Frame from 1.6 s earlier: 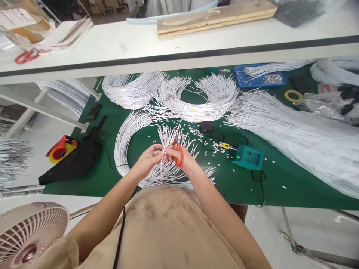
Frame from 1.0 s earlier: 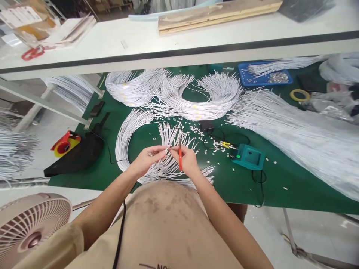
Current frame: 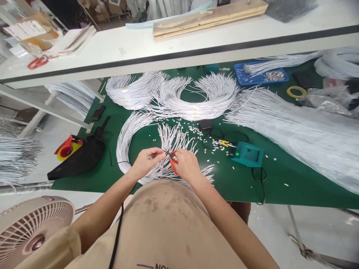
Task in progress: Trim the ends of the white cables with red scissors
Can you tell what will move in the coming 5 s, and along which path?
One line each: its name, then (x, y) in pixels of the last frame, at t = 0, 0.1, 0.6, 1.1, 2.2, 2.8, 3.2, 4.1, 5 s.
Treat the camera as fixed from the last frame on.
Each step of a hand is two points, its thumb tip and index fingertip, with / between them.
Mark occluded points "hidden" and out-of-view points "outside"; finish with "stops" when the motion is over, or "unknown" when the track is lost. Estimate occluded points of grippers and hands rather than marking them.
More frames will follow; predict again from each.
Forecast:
red-handled scissors: (173, 161) (172, 161) (178, 155) (180, 155) (161, 156) (174, 151) (176, 147) (171, 154) (176, 151)
left hand: (165, 155)/(166, 154) (165, 155)/(166, 155) (165, 154)/(165, 154) (166, 153)/(168, 147) (165, 158)/(166, 143) (162, 147)/(163, 144) (163, 148)/(163, 143) (162, 148)/(163, 147) (163, 150)/(163, 149)
right hand: (171, 158)/(174, 158) (170, 158)/(173, 158) (168, 151)/(168, 150) (169, 151)/(169, 157) (158, 153)/(156, 153) (163, 146)/(163, 149) (165, 143)/(165, 143) (169, 152)/(172, 154) (165, 145)/(164, 145)

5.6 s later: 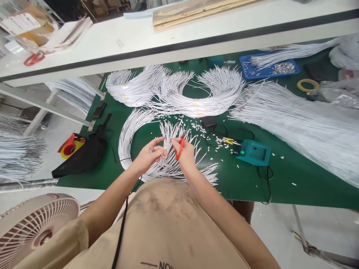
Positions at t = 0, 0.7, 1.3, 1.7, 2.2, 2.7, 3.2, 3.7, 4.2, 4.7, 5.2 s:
red-handled scissors: (181, 146) (168, 154) (178, 151) (179, 147) (173, 153) (172, 154) (181, 150) (181, 150) (179, 147) (169, 153) (169, 157)
left hand: (165, 148)/(166, 138) (163, 142)/(164, 139) (163, 143)/(165, 143) (167, 147)/(167, 142) (166, 147)/(166, 145) (166, 148)/(167, 149) (166, 148)/(167, 146) (169, 148)/(169, 143) (167, 144)/(167, 138) (159, 138)/(159, 135) (157, 142)/(160, 141)
right hand: (171, 139)/(169, 141) (162, 148)/(162, 148) (170, 145)/(169, 145) (166, 143)/(166, 147) (170, 152)/(172, 152) (171, 152)/(174, 153) (172, 146)/(171, 145) (171, 145)/(171, 148) (169, 141)/(167, 142) (166, 146)/(164, 147) (163, 153)/(162, 155)

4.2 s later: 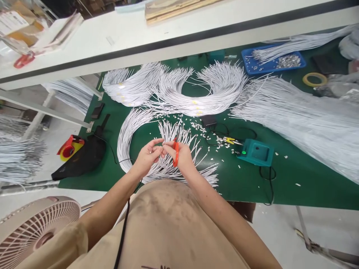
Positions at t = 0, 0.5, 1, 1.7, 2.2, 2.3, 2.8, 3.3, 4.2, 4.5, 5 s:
red-handled scissors: (176, 151) (167, 156) (168, 159) (173, 151) (172, 158) (172, 157) (171, 158) (175, 152) (176, 152) (179, 151) (164, 152)
left hand: (163, 147)/(165, 141) (156, 140)/(156, 137) (155, 145)/(158, 143) (164, 151)/(165, 152) (164, 151)/(164, 151) (163, 151)/(164, 151) (161, 151)/(164, 152) (161, 151)/(163, 151) (164, 153)/(162, 146) (163, 152)/(163, 143) (164, 154)/(161, 142)
right hand: (166, 144)/(164, 145) (163, 149)/(162, 150) (161, 155)/(160, 157) (161, 145)/(163, 150) (169, 156)/(172, 157) (168, 156)/(172, 157) (169, 157)/(173, 159) (165, 148)/(166, 149) (165, 149)/(164, 150) (171, 145)/(170, 147) (158, 149)/(159, 152)

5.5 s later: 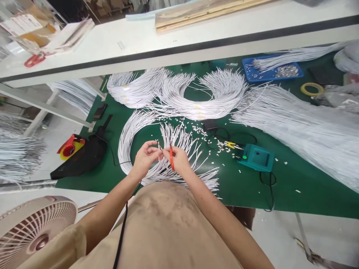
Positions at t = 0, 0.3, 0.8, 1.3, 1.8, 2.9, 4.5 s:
red-handled scissors: (172, 157) (182, 149) (172, 154) (172, 156) (177, 151) (233, 182) (231, 194)
left hand: (161, 151)/(158, 144) (162, 152)/(161, 147) (163, 152)/(164, 150) (163, 152)/(164, 151) (163, 151)/(165, 150) (164, 144)/(160, 137) (161, 149)/(156, 148)
right hand: (164, 152)/(162, 153) (176, 145)/(174, 142) (170, 152)/(172, 155) (171, 155)/(174, 157) (168, 147)/(167, 146) (230, 174)/(227, 177) (232, 195)/(232, 198)

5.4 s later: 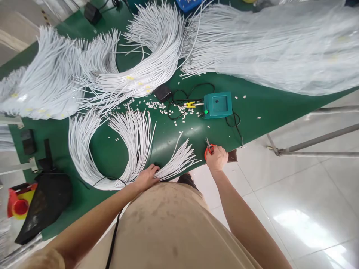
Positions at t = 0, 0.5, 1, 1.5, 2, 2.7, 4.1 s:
red-handled scissors: (209, 149) (209, 149) (209, 148) (159, 162) (163, 157) (140, 150) (106, 173)
curved bundle of white cables: (128, 176) (126, 175) (123, 175) (125, 170) (127, 165) (128, 163) (70, 215)
left hand: (159, 178)/(161, 170) (155, 172)/(152, 167) (157, 170)/(157, 168) (146, 166)/(147, 162) (145, 163)/(145, 155) (144, 156)/(146, 146) (87, 186)/(87, 183)
right hand: (210, 149)/(211, 152) (210, 148)/(211, 151) (210, 147)/(211, 151) (160, 164)/(161, 164) (159, 154)/(160, 155) (138, 148)/(139, 150) (81, 179)/(90, 176)

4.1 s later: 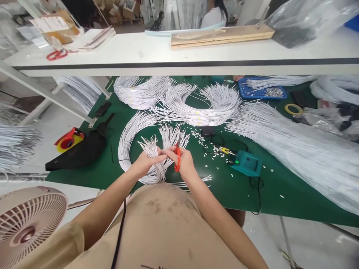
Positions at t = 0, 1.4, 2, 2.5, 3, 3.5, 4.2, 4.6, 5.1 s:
red-handled scissors: (178, 157) (177, 164) (177, 164) (183, 159) stops
left hand: (165, 157)/(161, 155) (170, 160)/(167, 159) (168, 159)/(164, 157) (169, 160)/(164, 159) (169, 160)/(165, 160) (169, 160)/(165, 159) (170, 161)/(165, 159) (170, 161)/(165, 160) (168, 159)/(168, 152)
right hand: (167, 151)/(166, 153) (175, 162)/(179, 166) (177, 163)/(179, 166) (173, 155)/(172, 154) (171, 156)/(170, 156) (171, 156)/(170, 156) (172, 155)/(169, 155) (172, 157)/(171, 162) (178, 155)/(179, 159)

